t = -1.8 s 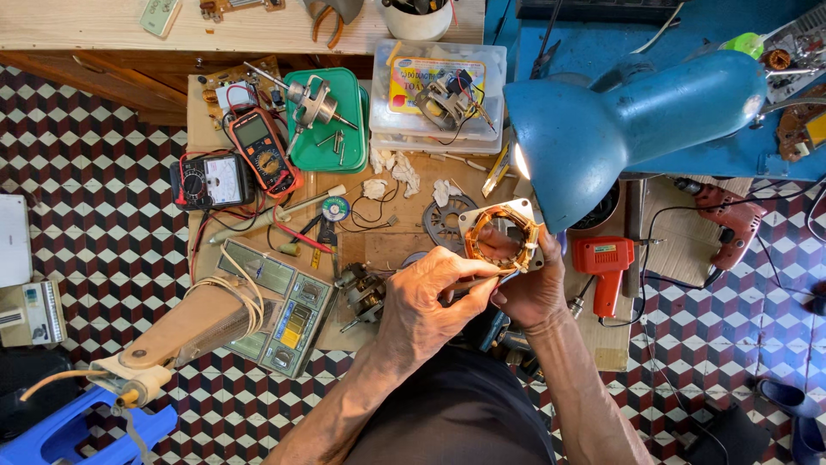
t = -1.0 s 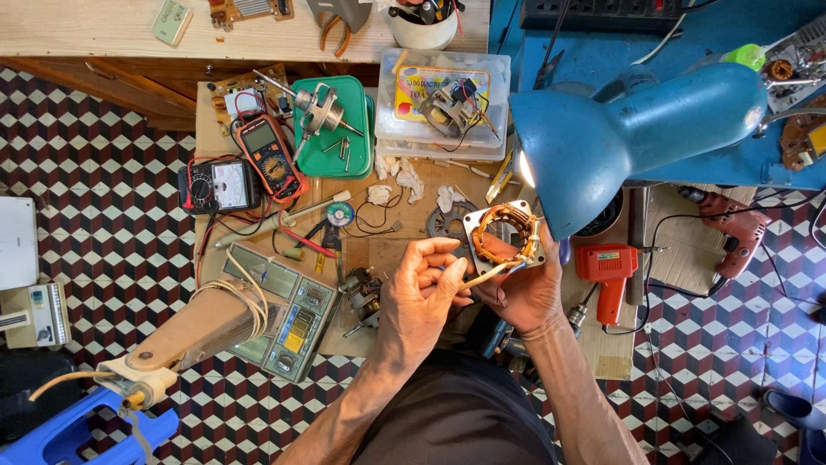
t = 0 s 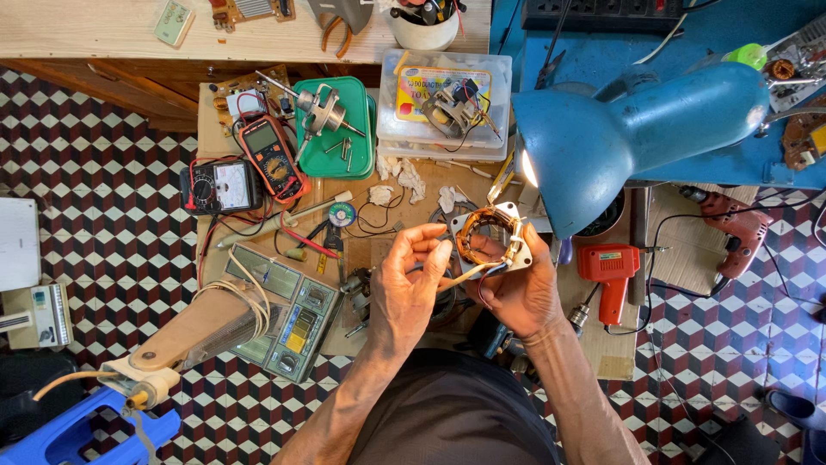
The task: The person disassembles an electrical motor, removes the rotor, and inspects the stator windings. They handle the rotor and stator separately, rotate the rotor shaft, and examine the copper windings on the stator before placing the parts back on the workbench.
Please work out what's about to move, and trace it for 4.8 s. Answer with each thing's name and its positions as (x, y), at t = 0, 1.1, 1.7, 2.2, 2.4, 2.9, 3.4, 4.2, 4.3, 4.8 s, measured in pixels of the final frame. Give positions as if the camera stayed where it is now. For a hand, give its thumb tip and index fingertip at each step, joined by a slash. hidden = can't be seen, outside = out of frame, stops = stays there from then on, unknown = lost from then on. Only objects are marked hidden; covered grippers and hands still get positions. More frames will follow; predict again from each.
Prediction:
motor stator with copper windings: (490, 239) (502, 277) (476, 256) (458, 232) (450, 234) (426, 222) stops
left hand: (446, 250)/(443, 229) (479, 276)/(482, 245) (445, 256)/(447, 223) (435, 255)/(436, 240) (416, 239)/(435, 244) (383, 209)/(420, 196) (385, 210)/(425, 201) (387, 213)/(432, 206) stops
right hand: (536, 226)/(483, 223) (547, 263)/(494, 249) (506, 263)/(477, 239) (455, 251)/(464, 223) (435, 250)/(466, 218) (440, 262)/(461, 217) (460, 264)/(469, 225) (462, 271)/(472, 228) (461, 271)/(470, 227) (462, 263)/(477, 215)

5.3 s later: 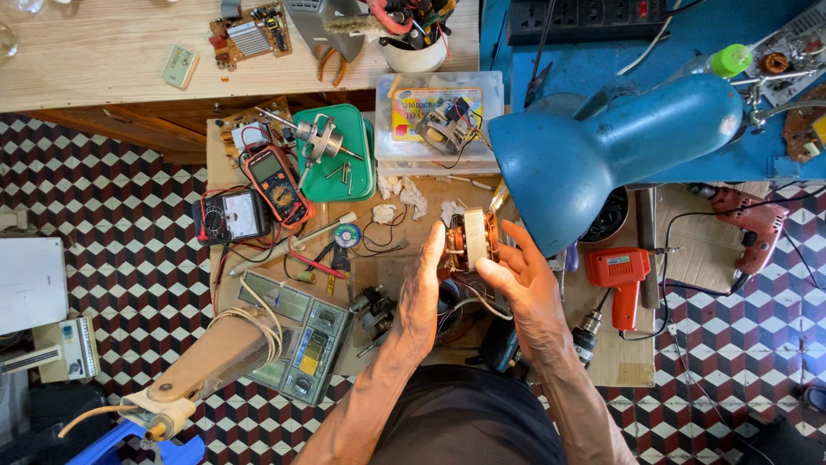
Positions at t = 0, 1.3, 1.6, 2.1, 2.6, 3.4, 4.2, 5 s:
motor stator with copper windings: (472, 240) (507, 249) (508, 252) (516, 257) (478, 280) (221, 376) (287, 436) (350, 422)
left hand: (432, 240)/(453, 231) (469, 240)/(490, 235) (483, 251)/(494, 250) (491, 266)/(498, 261) (476, 330)/(446, 243) (163, 425)/(224, 339) (269, 462)/(283, 411) (367, 437)/(316, 402)
right hand: (485, 265)/(502, 225) (514, 263)/(535, 213) (512, 272)/(535, 214) (518, 284)/(538, 219) (491, 310)/(500, 242) (542, 317)/(554, 289) (534, 286)/(542, 273) (461, 297)/(469, 243)

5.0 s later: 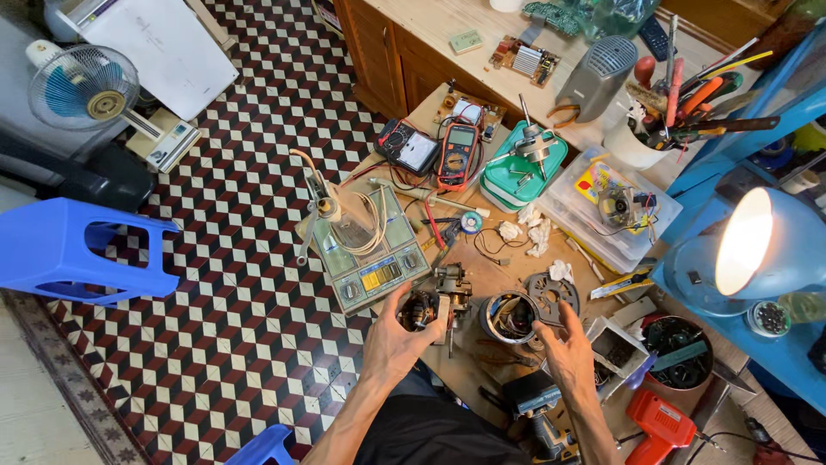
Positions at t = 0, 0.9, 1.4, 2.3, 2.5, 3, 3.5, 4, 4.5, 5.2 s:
motor stator with copper windings: (426, 313) (443, 269) (476, 291) (479, 309) (469, 312) (478, 297) (474, 285) (466, 287) (461, 290) (462, 294)
grey slotted motor end cover: (552, 297) (552, 297) (552, 297) (552, 297) (552, 297) (557, 316) (578, 315) (546, 335) (509, 339) (512, 333)
left hand: (441, 327)/(406, 283) (456, 282)/(435, 242) (488, 302)/(478, 261) (489, 321)/(465, 279) (482, 321)/(455, 283) (491, 307)/(463, 271) (485, 294)/(461, 261) (479, 295)/(455, 262) (473, 299)/(448, 265) (476, 304)/(450, 267)
right hand: (539, 325)/(565, 304) (522, 279)/(550, 264) (532, 402)/(556, 401) (566, 421)/(574, 418) (557, 389)/(564, 384) (529, 337)/(552, 324) (575, 349)/(579, 345) (568, 358)/(561, 348) (529, 360)/(530, 351) (484, 355)/(538, 327)

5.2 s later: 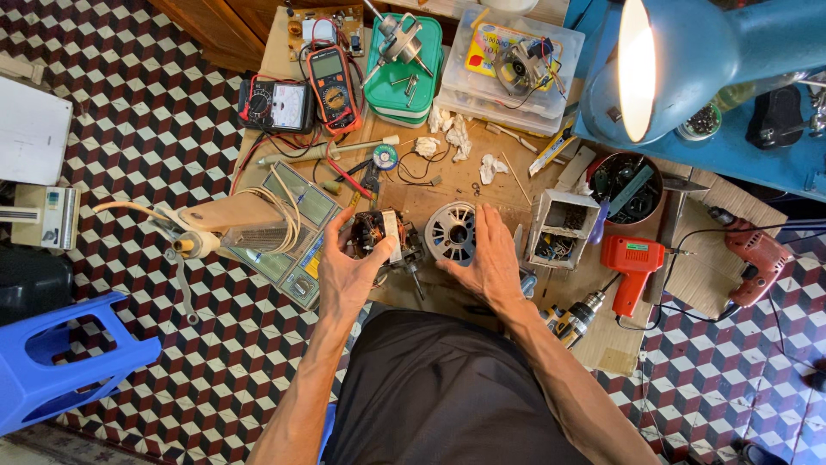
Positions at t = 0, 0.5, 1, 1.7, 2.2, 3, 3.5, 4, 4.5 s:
motor stator with copper windings: (374, 236) (391, 238) (453, 232) (467, 225) stops
grey slotted motor end cover: (456, 234) (456, 235) (472, 229) stops
left hand: (391, 243)/(352, 210) (407, 247)/(368, 212) (469, 253)/(451, 196) (480, 251)/(465, 186) (421, 256)/(430, 242) (525, 259)/(547, 274) (491, 295)/(492, 270) (427, 305)/(442, 288) (401, 193)/(406, 184)
right hand: (444, 264)/(483, 208) (441, 264)/(481, 208) (496, 267)/(550, 233) (501, 275)/(542, 238) (559, 259)/(519, 245) (644, 365)/(629, 332) (578, 332)/(618, 302) (569, 320)/(585, 290) (545, 229)/(546, 213)

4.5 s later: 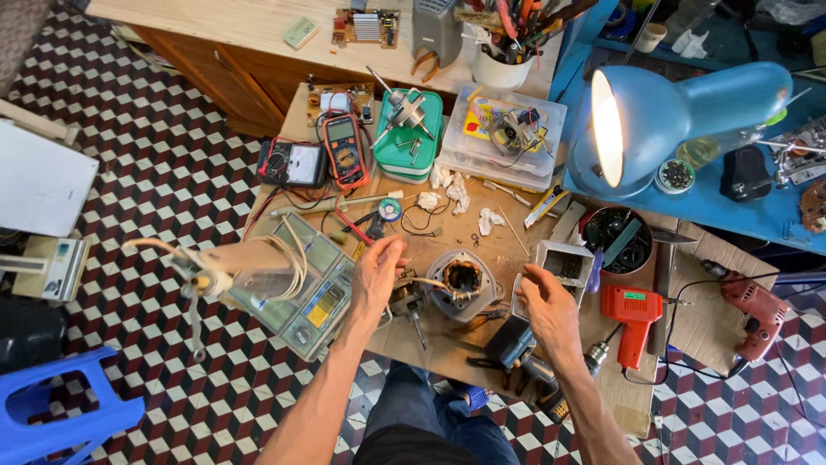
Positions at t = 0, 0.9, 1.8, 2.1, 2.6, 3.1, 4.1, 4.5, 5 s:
crumpled white tissue: (489, 220) (477, 200) (478, 162) (474, 157) (485, 213) (438, 180) stops
left hand: (395, 242)/(399, 237) (393, 207)/(400, 211) (489, 159)/(493, 160) (468, 135)/(488, 146) (416, 179)/(406, 151) (410, 287)/(401, 266) (431, 278)/(426, 271) (445, 273)/(426, 271) (458, 311)/(454, 288)
right hand: (525, 281)/(526, 269) (479, 209)/(487, 204) (527, 144)/(470, 159) (496, 149)/(458, 159) (482, 180)/(475, 197) (490, 184)/(499, 184) (529, 379)/(526, 364) (550, 402)/(545, 381) (557, 413)/(546, 392)

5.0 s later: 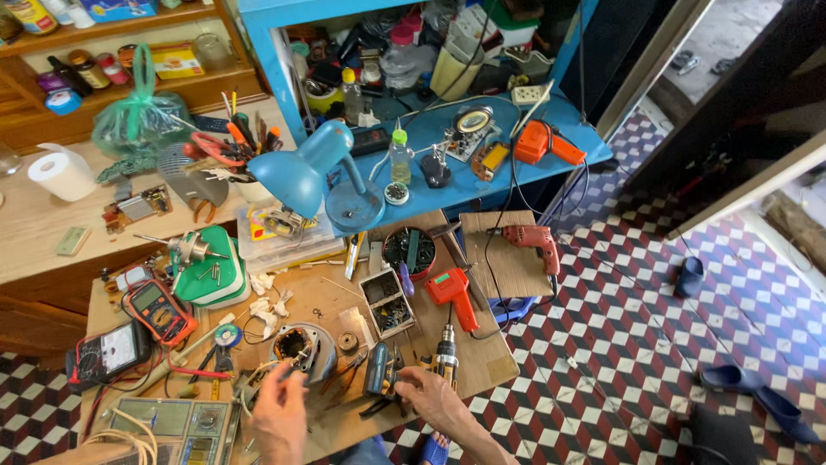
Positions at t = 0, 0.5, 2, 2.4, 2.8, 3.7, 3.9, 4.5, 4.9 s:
red corded drill: (534, 242) (534, 242) (534, 242) (525, 212) (595, 218) (701, 153) hidden hidden hidden
brown cardboard sheet: (505, 256) (505, 256) (505, 256) (505, 230) (565, 250) (630, 236) (612, 233) (612, 233) hidden
blue plastic stool: (511, 309) (511, 309) hidden hidden (495, 283) (572, 273) (569, 255) stops
left hand: (296, 377)/(289, 366) (452, 365)/(470, 383) (535, 272)/(524, 280) (531, 276)/(512, 283) (567, 266)/(544, 269) (573, 251)/(553, 258) (555, 223)/(539, 230) (509, 171)/(500, 175) (487, 163)/(477, 168)
right hand: (400, 386)/(399, 380) (533, 422)/(523, 417) (536, 259)/(529, 270) (523, 247)/(512, 254) (603, 255)/(587, 263) (617, 220)/(605, 229) (596, 201)/(584, 206) (540, 90)/(538, 89) (494, 93)/(492, 92)

